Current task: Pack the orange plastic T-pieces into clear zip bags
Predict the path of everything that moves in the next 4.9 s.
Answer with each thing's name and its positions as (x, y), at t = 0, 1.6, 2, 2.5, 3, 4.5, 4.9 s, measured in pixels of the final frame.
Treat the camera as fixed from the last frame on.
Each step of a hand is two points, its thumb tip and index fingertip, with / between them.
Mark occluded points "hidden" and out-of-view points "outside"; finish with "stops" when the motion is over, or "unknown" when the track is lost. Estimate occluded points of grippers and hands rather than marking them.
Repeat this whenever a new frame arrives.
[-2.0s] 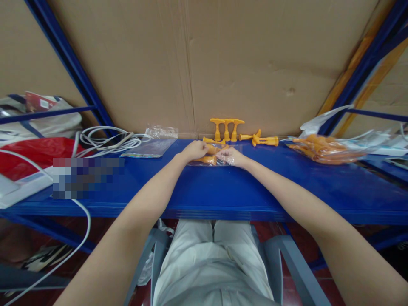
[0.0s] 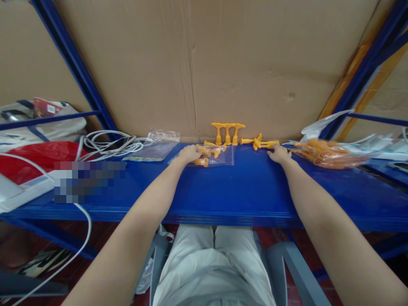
orange plastic T-piece: (266, 145) (252, 152) (237, 156) (246, 156) (230, 153) (220, 156) (217, 155)
left hand: (199, 151)/(197, 154) (195, 149)/(183, 150) (192, 150)/(186, 151) (198, 150)/(191, 153) (198, 149)/(193, 154) (202, 150)/(195, 155) (209, 150)/(198, 155)
right hand: (268, 151)/(270, 145) (251, 155)/(245, 152) (236, 159)/(230, 154) (248, 156)/(245, 156) (231, 158)/(232, 158) (228, 159)/(226, 161) (226, 159)/(221, 161)

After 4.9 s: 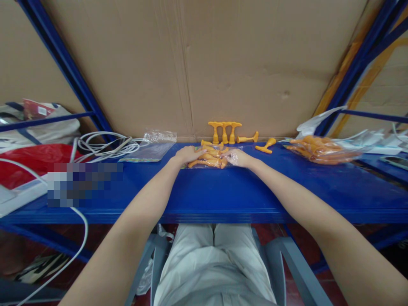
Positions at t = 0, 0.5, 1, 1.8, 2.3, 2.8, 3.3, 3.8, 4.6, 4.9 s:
orange plastic T-piece: (267, 145) (267, 145) (267, 145) (266, 145) (265, 146) (248, 152) (251, 149) (234, 152) (229, 152) (224, 155)
right hand: (223, 158)/(218, 160) (222, 154)/(218, 157) (219, 155)/(217, 154) (258, 148)/(260, 142) (258, 151)/(259, 148) (249, 153)/(253, 156) (258, 152)/(256, 150) (241, 155)/(239, 156) (230, 155)/(231, 155) (227, 155)/(225, 153)

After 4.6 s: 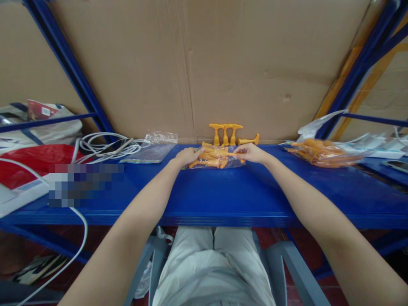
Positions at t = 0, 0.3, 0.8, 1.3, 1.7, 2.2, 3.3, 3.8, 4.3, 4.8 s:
clear zip bag: (214, 158) (215, 159) (217, 160) (220, 159) (219, 160) (220, 161) (218, 168) (218, 166) (216, 168) (217, 170)
orange plastic T-piece: (229, 155) (225, 157) (225, 160) (226, 158) (222, 159) (220, 159) hidden hidden hidden hidden
left hand: (204, 148)/(197, 156) (208, 148)/(201, 156) (213, 152)/(204, 154) (217, 154)/(218, 153) (217, 150)/(217, 152) (212, 145)/(214, 147) (204, 143)/(204, 152) (208, 150)/(207, 151) (208, 149)/(207, 152) (204, 155)/(204, 151)
right hand: (231, 157)/(232, 157) (228, 158)/(226, 155) (231, 158)/(232, 153) (234, 158)/(232, 154) (231, 160)/(228, 154) (232, 154)/(232, 154) (240, 143)/(247, 152) (237, 151)/(238, 149) (233, 150)/(234, 150) (234, 154)/(231, 151)

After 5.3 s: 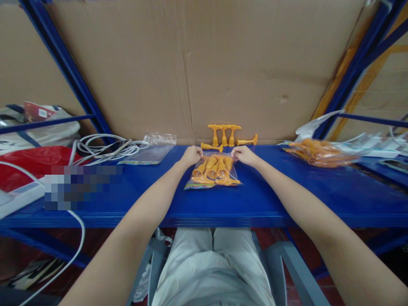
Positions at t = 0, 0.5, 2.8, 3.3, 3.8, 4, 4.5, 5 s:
clear zip bag: (215, 171) (214, 169) (310, 139) (312, 140) stops
clear zip bag: (149, 150) (149, 150) (149, 150) (149, 150) (153, 152) (155, 153) (180, 151) (194, 156)
orange plastic T-piece: (212, 147) (212, 147) (212, 147) (212, 147) (212, 147) (212, 147) (222, 151) (235, 155)
left hand: (196, 155)/(201, 159) (196, 152)/(203, 155) (198, 148)/(204, 147) (189, 154)/(189, 151) unknown
right hand: (235, 157)/(232, 157) (226, 147)/(233, 157) (313, 130)/(317, 134) unknown

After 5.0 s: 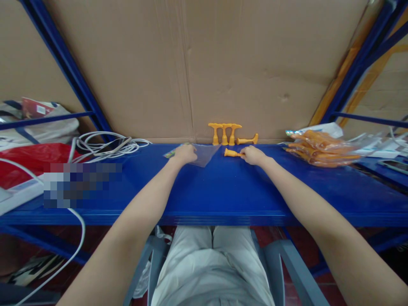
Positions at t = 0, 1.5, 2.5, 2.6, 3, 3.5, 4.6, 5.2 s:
clear zip bag: (194, 155) (187, 155) (189, 153) (191, 152) (194, 152) (199, 153) (223, 159) (223, 159)
orange plastic T-piece: (235, 154) (239, 153) (224, 152) (224, 152) (222, 154) (215, 155) (211, 159) (213, 160)
left hand: (193, 156)/(195, 151) (214, 157)/(202, 151) (211, 158)/(209, 161) (212, 157)/(210, 160) (212, 157)/(212, 160) (187, 145)/(183, 142) (196, 154)/(200, 150) (205, 154)/(207, 156)
right hand: (242, 155)/(240, 155) (238, 159)/(240, 156) (229, 153)/(230, 150) (228, 153)/(229, 150) (220, 158)/(222, 155) (220, 161)/(220, 154) (222, 163)/(219, 156) (224, 158)/(221, 154)

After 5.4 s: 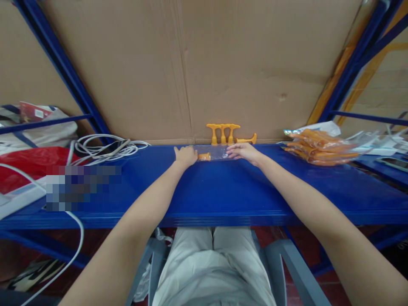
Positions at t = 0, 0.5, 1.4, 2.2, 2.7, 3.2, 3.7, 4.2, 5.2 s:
clear zip bag: (207, 154) (204, 153) (205, 154) (205, 154) (205, 155) (202, 156) (210, 157) (219, 159) (213, 156)
orange plastic T-piece: (201, 156) (199, 157) (199, 157) (200, 157) (199, 157) (199, 158) (199, 159) (210, 163) (204, 162)
orange plastic T-piece: (247, 140) (247, 140) (247, 141) (260, 136) (250, 134) (239, 150) (224, 156) (221, 155) (206, 151)
left hand: (195, 151)/(194, 153) (200, 151)/(200, 151) (200, 150)/(199, 153) (201, 150)/(199, 153) (200, 151)/(199, 152) (200, 152)/(200, 151) (193, 147)/(195, 147) (208, 150)/(210, 151) (200, 155)/(202, 151)
right hand: (228, 151)/(225, 150) (239, 132)/(236, 129) (235, 140)/(236, 139) (258, 135)/(255, 136) (254, 135)/(251, 133) (247, 144)/(246, 141) (230, 160)/(230, 160) (226, 157)/(226, 158) (236, 132)/(231, 130)

